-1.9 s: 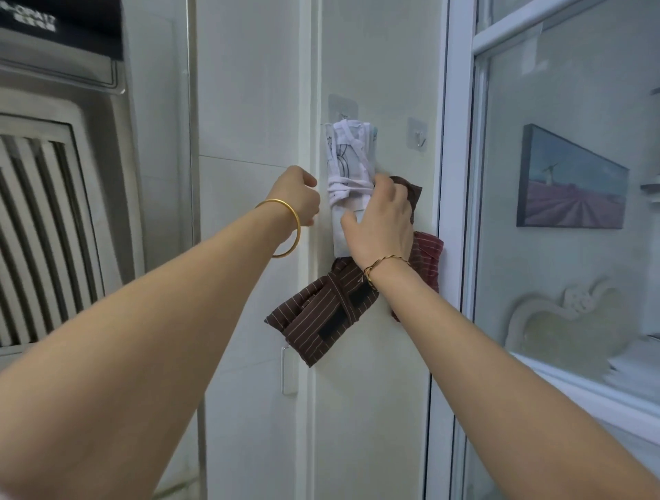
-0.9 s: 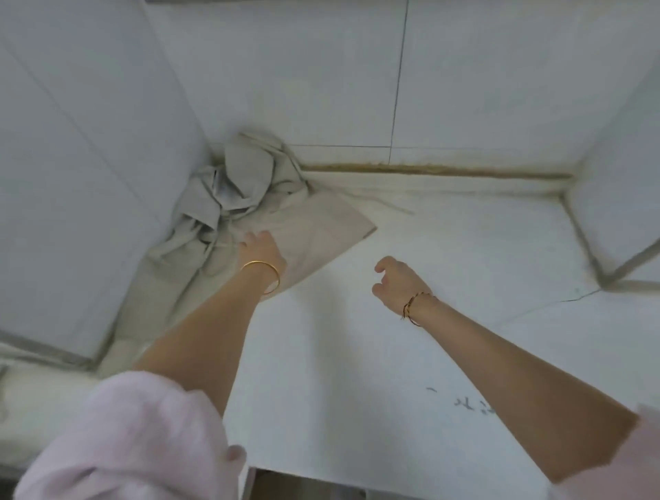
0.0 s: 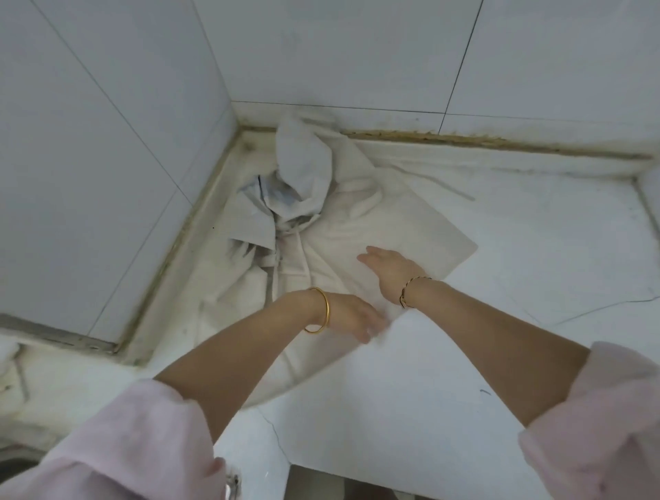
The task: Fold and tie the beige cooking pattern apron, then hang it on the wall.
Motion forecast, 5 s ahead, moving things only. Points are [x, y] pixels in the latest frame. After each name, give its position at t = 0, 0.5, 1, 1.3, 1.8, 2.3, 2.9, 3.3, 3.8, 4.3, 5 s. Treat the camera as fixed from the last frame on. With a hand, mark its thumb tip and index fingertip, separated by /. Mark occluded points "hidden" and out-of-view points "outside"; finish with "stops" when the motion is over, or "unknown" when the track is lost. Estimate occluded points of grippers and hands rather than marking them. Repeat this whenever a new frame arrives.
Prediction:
beige cooking pattern apron: [315, 263] [340, 265] [377, 346] [429, 367] [511, 444] outside outside outside outside outside outside
left hand: [366, 339]/[382, 325] [288, 227]/[283, 206] [353, 221]/[369, 223] [463, 207]/[456, 241] [523, 280]/[505, 269] outside outside outside outside outside outside
right hand: [392, 280]/[362, 254] [427, 310]/[421, 302] [406, 241]/[414, 177] [482, 245]/[495, 242] outside outside outside outside outside outside outside

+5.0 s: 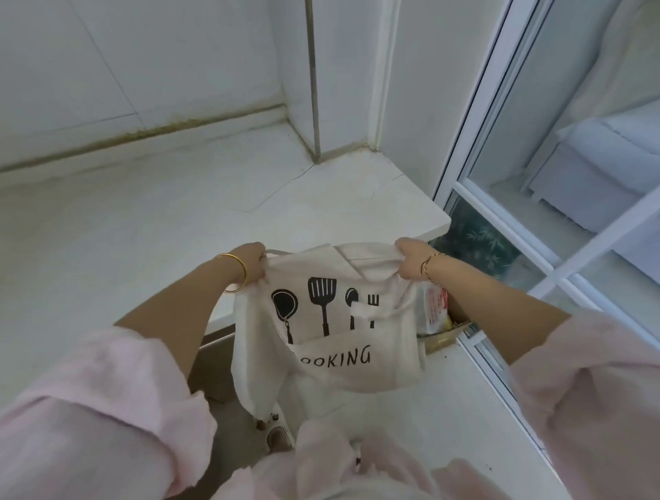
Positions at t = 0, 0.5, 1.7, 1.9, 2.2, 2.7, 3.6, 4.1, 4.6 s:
beige cooking pattern apron: [328, 325] [313, 305] [332, 307] [333, 307] [332, 316] [323, 304] [272, 265] outside [135, 178]
left hand: [258, 270]/[258, 265] [296, 250]/[292, 252] [252, 238]/[264, 232] [251, 241]/[268, 233] [257, 269]/[271, 267] [250, 227]/[270, 221] [156, 135]/[168, 128] outside [221, 98]/[239, 69]
right hand: [401, 266]/[396, 255] [392, 240]/[386, 232] [367, 254]/[373, 236] [386, 228]/[377, 229] [403, 234]/[396, 231] [396, 226]/[386, 219] [228, 108]/[218, 102] outside [276, 98]/[285, 102]

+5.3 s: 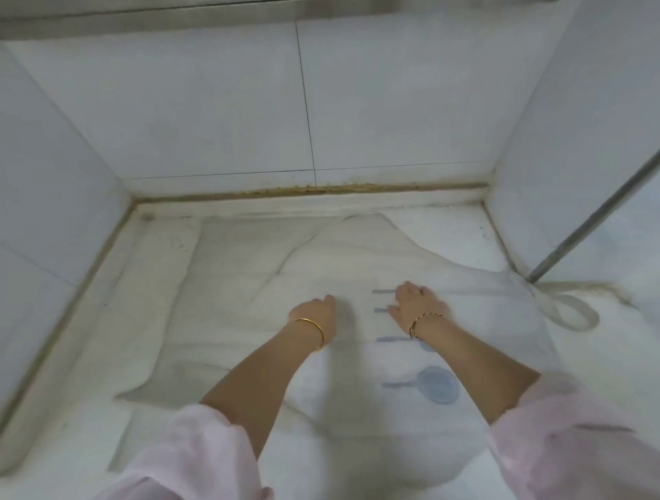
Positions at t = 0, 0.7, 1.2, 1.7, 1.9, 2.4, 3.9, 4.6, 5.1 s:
beige cooking pattern apron: [335, 345] [350, 343] [350, 343] [350, 343] [350, 343] [340, 340] [347, 321] [340, 318] [340, 346]
left hand: [323, 317]/[323, 303] [296, 217]/[295, 190] [304, 270]/[310, 255] [392, 352]/[398, 350] [426, 413]/[429, 406] outside/[420, 494] [275, 307]/[266, 313] [267, 230]/[267, 219] [275, 262]/[273, 248]
right hand: [392, 301]/[398, 294] [374, 281]/[375, 268] [375, 286]/[372, 266] [446, 338]/[429, 326] [469, 365]/[450, 357] [481, 457]/[462, 457] [437, 251]/[426, 253] [391, 220]/[419, 198] [361, 275]/[362, 254]

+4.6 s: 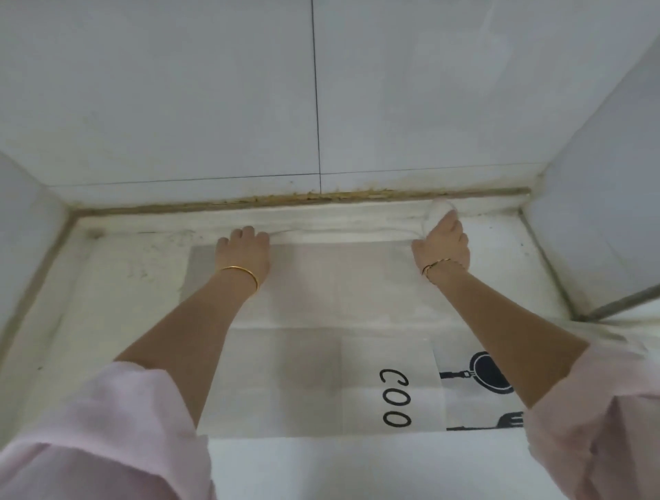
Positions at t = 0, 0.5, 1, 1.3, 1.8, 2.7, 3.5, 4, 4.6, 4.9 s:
beige cooking pattern apron: [345, 340] [346, 373] [343, 395] [341, 396] [338, 394] [333, 402] [309, 375] [324, 383] [330, 392] [332, 391]
left hand: [260, 253]/[258, 236] [271, 295]/[268, 275] [289, 302]/[292, 287] [295, 300]/[293, 291] [286, 295]/[287, 282] [319, 301]/[324, 290] [490, 403]/[484, 361] [531, 424]/[522, 418] [642, 460]/[587, 466] [658, 452]/[626, 444]
right hand: [419, 240]/[453, 211] [383, 311]/[381, 282] [392, 307]/[383, 288] [385, 294]/[378, 291] [384, 290]/[381, 277] [464, 262]/[462, 260] [576, 402]/[558, 380] [624, 463]/[642, 466] outside/[656, 466] [644, 464]/outside

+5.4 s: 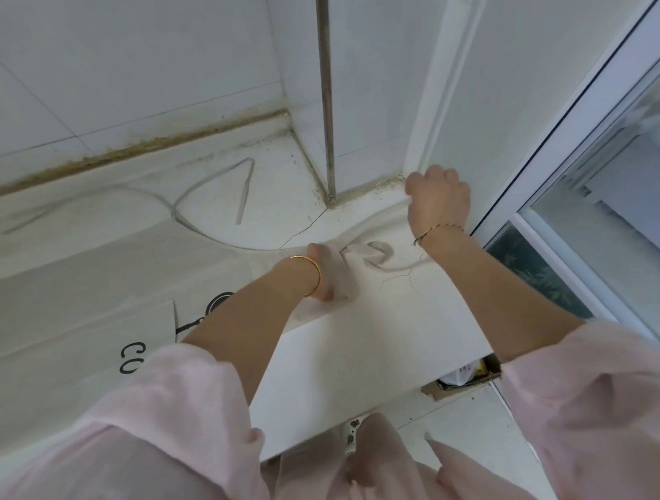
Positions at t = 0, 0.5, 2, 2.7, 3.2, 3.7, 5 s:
beige cooking pattern apron: [155, 320] [160, 314] [180, 295] [127, 318] [129, 317] [129, 317] [149, 321]
left hand: [333, 294]/[315, 261] [331, 302]/[320, 237] [352, 245]/[364, 220] [225, 211]/[248, 239] [238, 293]/[227, 278] [198, 279]/[198, 276] [102, 264]/[105, 248]
right hand: [435, 198]/[420, 186] [400, 135]/[402, 146] [477, 165]/[456, 171] [225, 247]/[234, 239] [313, 264]/[321, 252] [330, 258]/[338, 246] [177, 236]/[171, 223]

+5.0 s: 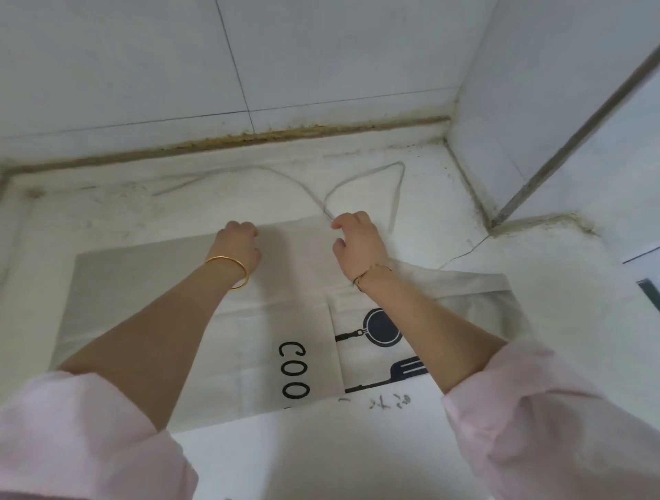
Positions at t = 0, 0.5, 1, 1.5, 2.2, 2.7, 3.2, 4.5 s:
beige cooking pattern apron: [284, 314] [272, 322] [266, 282] [295, 287] [287, 302] [297, 289] [301, 288] [376, 277]
left hand: [251, 248]/[251, 231] [247, 239]/[245, 219] [223, 210]/[226, 201] [172, 300]/[189, 286] [312, 323]/[329, 285] [215, 294]/[218, 272] [116, 335]/[66, 338] [316, 280]/[291, 279]
right hand: [344, 237]/[335, 221] [315, 227]/[301, 205] [335, 189]/[317, 178] [353, 279]/[342, 270] [408, 408]/[422, 396] [304, 315]/[300, 303] [268, 329]/[261, 273] [415, 264]/[422, 267]

